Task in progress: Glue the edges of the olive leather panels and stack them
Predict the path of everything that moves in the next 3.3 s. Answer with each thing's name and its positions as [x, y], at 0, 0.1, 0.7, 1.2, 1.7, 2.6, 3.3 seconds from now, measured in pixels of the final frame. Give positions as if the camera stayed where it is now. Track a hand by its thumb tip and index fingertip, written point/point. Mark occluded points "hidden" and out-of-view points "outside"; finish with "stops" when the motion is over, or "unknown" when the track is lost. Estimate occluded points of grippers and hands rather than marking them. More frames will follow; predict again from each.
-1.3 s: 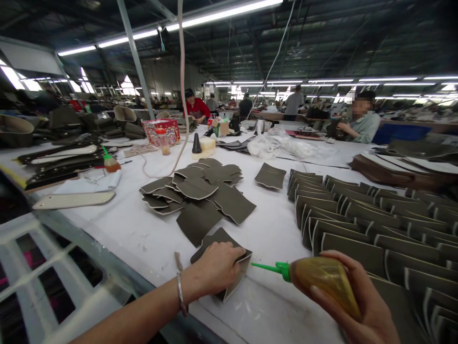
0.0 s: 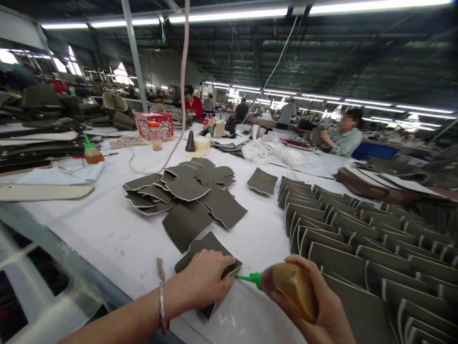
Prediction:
amber glue bottle with green nozzle: [286, 288] [289, 282] [285, 301] [284, 314] [284, 309] [283, 316] [290, 290]
left hand: [228, 275]/[237, 267] [227, 275]/[236, 269] [227, 277]/[238, 262] [224, 277]/[235, 262] [223, 276]/[227, 269] stops
right hand: [277, 286]/[288, 261] [280, 283]/[291, 261] [279, 292]/[288, 270] [276, 314]/[283, 284] [277, 314]/[286, 283] [281, 316]/[287, 285] [282, 292]/[292, 270]

